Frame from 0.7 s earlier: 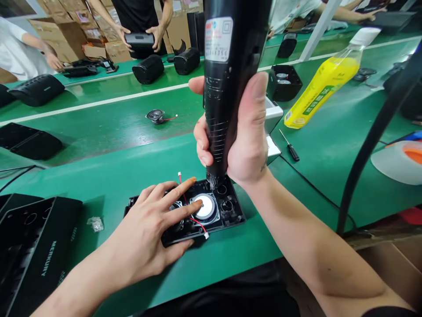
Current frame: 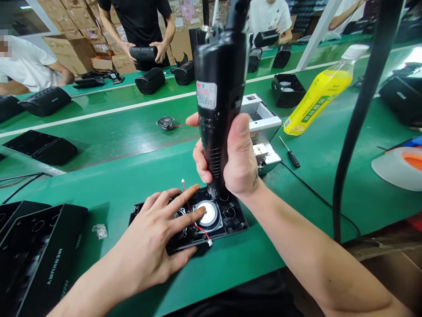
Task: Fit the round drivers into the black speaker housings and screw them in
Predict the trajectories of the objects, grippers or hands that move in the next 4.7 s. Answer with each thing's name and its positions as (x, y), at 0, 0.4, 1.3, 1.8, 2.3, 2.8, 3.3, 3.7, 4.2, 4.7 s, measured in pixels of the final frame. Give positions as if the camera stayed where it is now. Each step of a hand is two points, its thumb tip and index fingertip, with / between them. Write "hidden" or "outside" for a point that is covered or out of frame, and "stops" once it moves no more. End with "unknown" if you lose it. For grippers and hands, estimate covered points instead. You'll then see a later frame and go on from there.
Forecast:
black electric screwdriver: (219, 109) (208, 132) hidden (369, 48) hidden (147, 125) (145, 138) (146, 139) (142, 142) (130, 150)
left hand: (189, 239)/(207, 213) (185, 240)/(203, 213) (183, 220)/(175, 185) (176, 201)/(188, 203) (196, 259)/(199, 221) (197, 247)/(199, 217) stops
right hand: (232, 108)/(210, 148) (223, 134)/(199, 160) unknown

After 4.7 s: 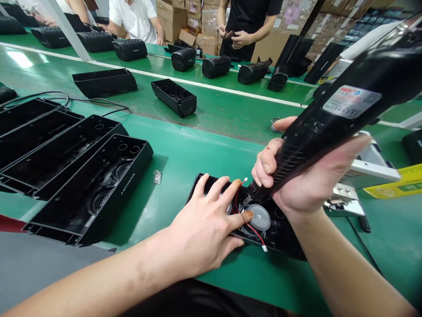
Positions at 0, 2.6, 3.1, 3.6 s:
black electric screwdriver: (316, 132) hidden outside outside
left hand: (244, 240)/(253, 214) (247, 247)/(262, 216) (248, 248)/(263, 215) (249, 250)/(262, 217)

